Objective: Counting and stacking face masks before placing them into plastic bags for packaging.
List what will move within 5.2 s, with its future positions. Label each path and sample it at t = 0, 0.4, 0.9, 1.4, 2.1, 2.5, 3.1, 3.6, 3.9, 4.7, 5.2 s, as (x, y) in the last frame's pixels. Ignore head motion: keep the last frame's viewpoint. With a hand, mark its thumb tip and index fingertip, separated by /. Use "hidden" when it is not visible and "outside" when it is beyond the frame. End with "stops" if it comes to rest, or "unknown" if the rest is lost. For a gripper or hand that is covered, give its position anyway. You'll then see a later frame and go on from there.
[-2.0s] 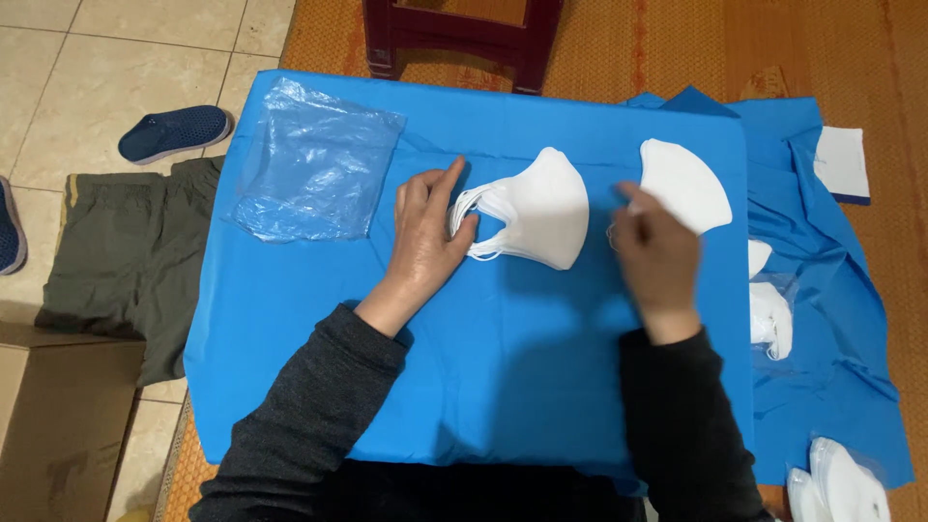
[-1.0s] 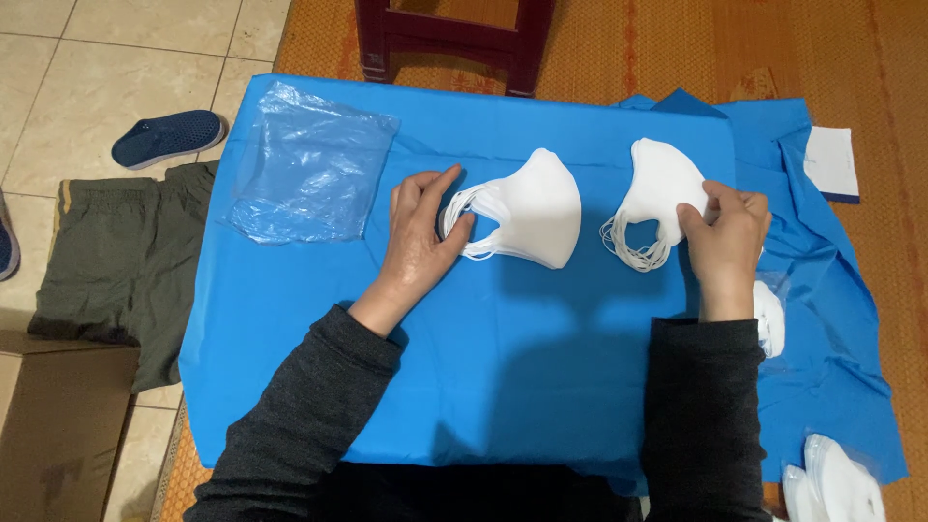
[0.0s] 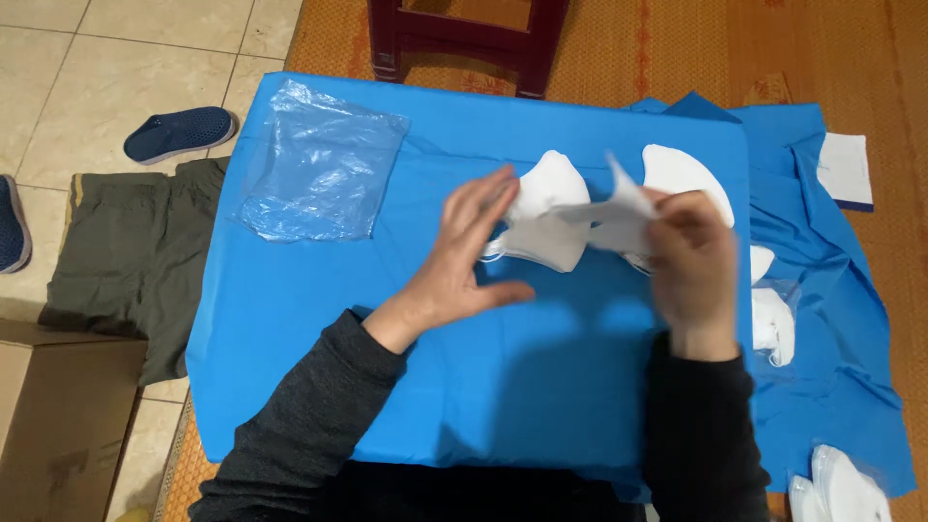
white face mask: (609, 215) (563, 201) (543, 210) (543, 209) (543, 209) (543, 209) (543, 209) hidden hidden hidden hidden
white face mask: (686, 178) (686, 178) (686, 178) (686, 178) (679, 189) (679, 189) (684, 174) (557, 200) (548, 205) stops
left hand: (536, 301)/(517, 183) (476, 211)/(474, 170) (478, 213)/(479, 176) (470, 222)/(475, 184) (474, 212)/(470, 177) (473, 214)/(471, 178) (490, 225)/(475, 169) (480, 219)/(471, 161) (475, 209)/(477, 170) (482, 214)/(467, 171) (479, 211)/(466, 169)
right hand: (641, 226)/(665, 222) (604, 220)/(607, 211) (579, 236)/(568, 210) (594, 228)/(592, 205) (694, 210)/(734, 179) (693, 211)/(723, 193) (720, 199)/(736, 201) (596, 230)/(624, 170) (586, 234)/(587, 194) (690, 199)/(690, 181) (697, 215)/(730, 181)

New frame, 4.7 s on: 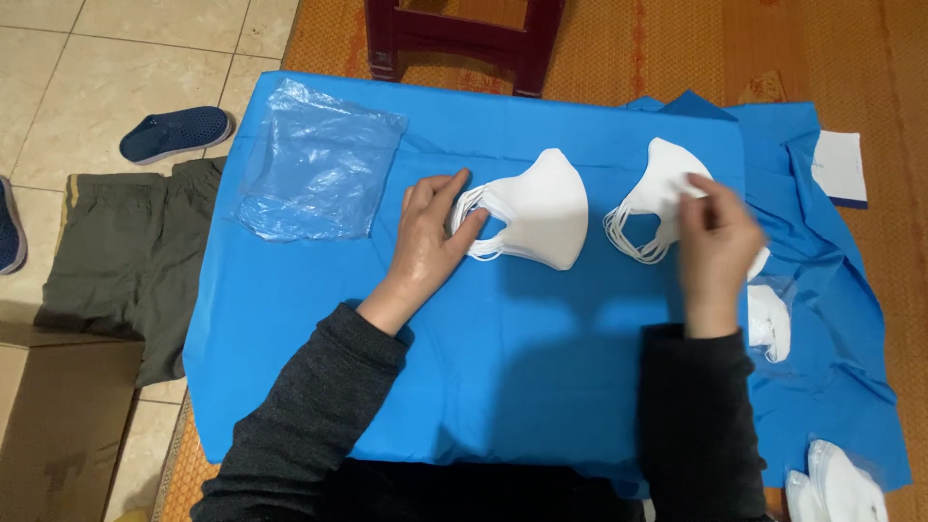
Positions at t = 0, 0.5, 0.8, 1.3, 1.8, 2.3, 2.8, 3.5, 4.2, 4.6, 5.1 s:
white face mask: (668, 183) (673, 188) (670, 187) (669, 181) (557, 205) (546, 202) (539, 209) (542, 200) stops
white face mask: hidden hidden hidden hidden (680, 187) (680, 187) (680, 187) (674, 187) (679, 185) (678, 184) (600, 212)
left hand: (481, 213)/(466, 170) (478, 209)/(464, 168) (478, 211)/(464, 168) (480, 211)/(464, 166) (522, 254)/(519, 180) (472, 203)/(466, 156) (472, 216)/(475, 180) (476, 209)/(468, 174) (475, 207)/(469, 174) (476, 209)/(467, 173) (516, 269)/(491, 160)
right hand: (687, 197)/(687, 178) (694, 213)/(726, 179) (694, 215)/(709, 188) (709, 192)/(717, 191) (598, 226)/(613, 199) (589, 217)/(577, 201) (575, 226)/(568, 202) (694, 216)/(717, 196) (697, 214)/(736, 181) (706, 208)/(727, 194) (652, 216)/(662, 208)

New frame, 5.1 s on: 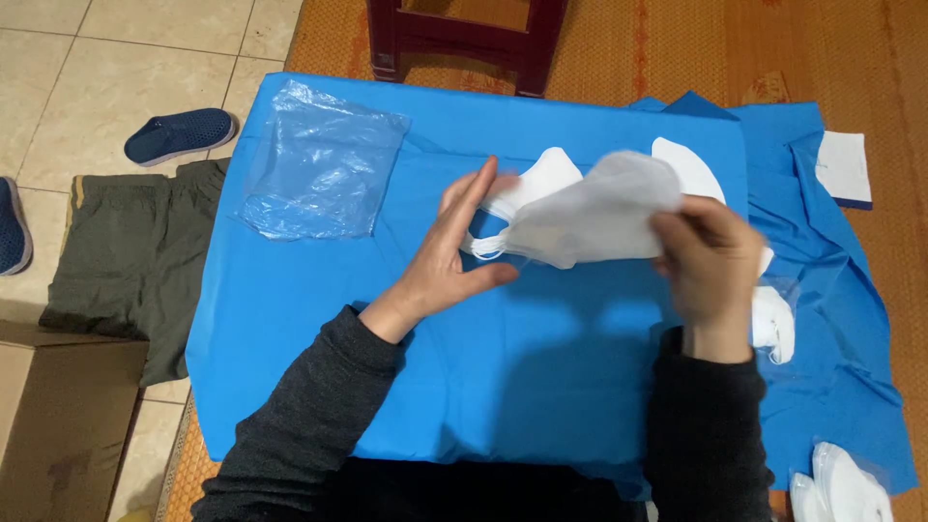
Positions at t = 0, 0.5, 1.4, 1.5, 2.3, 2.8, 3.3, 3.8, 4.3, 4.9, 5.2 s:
white face mask: (602, 213) (547, 201) (545, 206) (545, 206) (545, 206) (545, 206) hidden hidden hidden hidden hidden
white face mask: (692, 173) (692, 173) (676, 188) (676, 187) (681, 185) (667, 186) (566, 196) (546, 205) stops
white face mask: hidden hidden hidden hidden hidden (687, 180) (687, 180) (687, 180) (687, 180) (675, 191) (666, 186)
left hand: (518, 270)/(493, 161) (474, 205)/(474, 167) (480, 210)/(468, 171) (478, 210)/(468, 171) (480, 213)/(472, 175) (490, 219)/(477, 171) (490, 223)/(475, 162) (470, 202)/(476, 174) (478, 219)/(480, 177) (497, 226)/(490, 182) (505, 233)/(503, 195)
right hand: (655, 217)/(664, 210) (589, 228)/(598, 184) (695, 215)/(729, 178) (694, 215)/(733, 177) (698, 215)/(728, 178) (716, 197)/(721, 188) (607, 214)/(614, 181) (586, 224)/(583, 197) (610, 214)/(608, 194) (699, 219)/(718, 195) (695, 210)/(702, 202)

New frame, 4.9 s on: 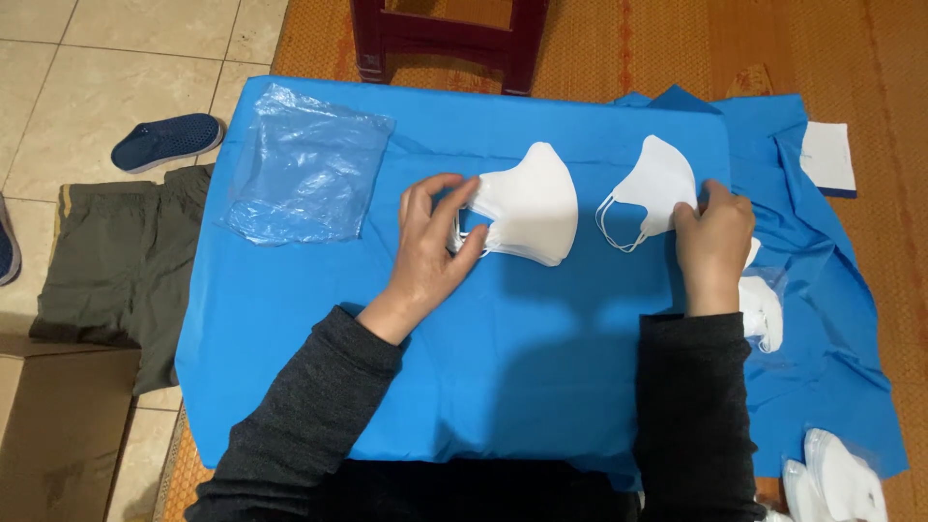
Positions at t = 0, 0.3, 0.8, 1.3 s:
white face mask: (658, 184) (647, 180) (557, 183) (531, 197)
left hand: (484, 224)/(475, 180) (492, 231)/(488, 192) (486, 231)/(470, 168) (460, 203)/(455, 159)
right hand: (686, 212)/(704, 187) (681, 203)/(688, 194) (580, 219)/(601, 185) (572, 216)/(563, 199)

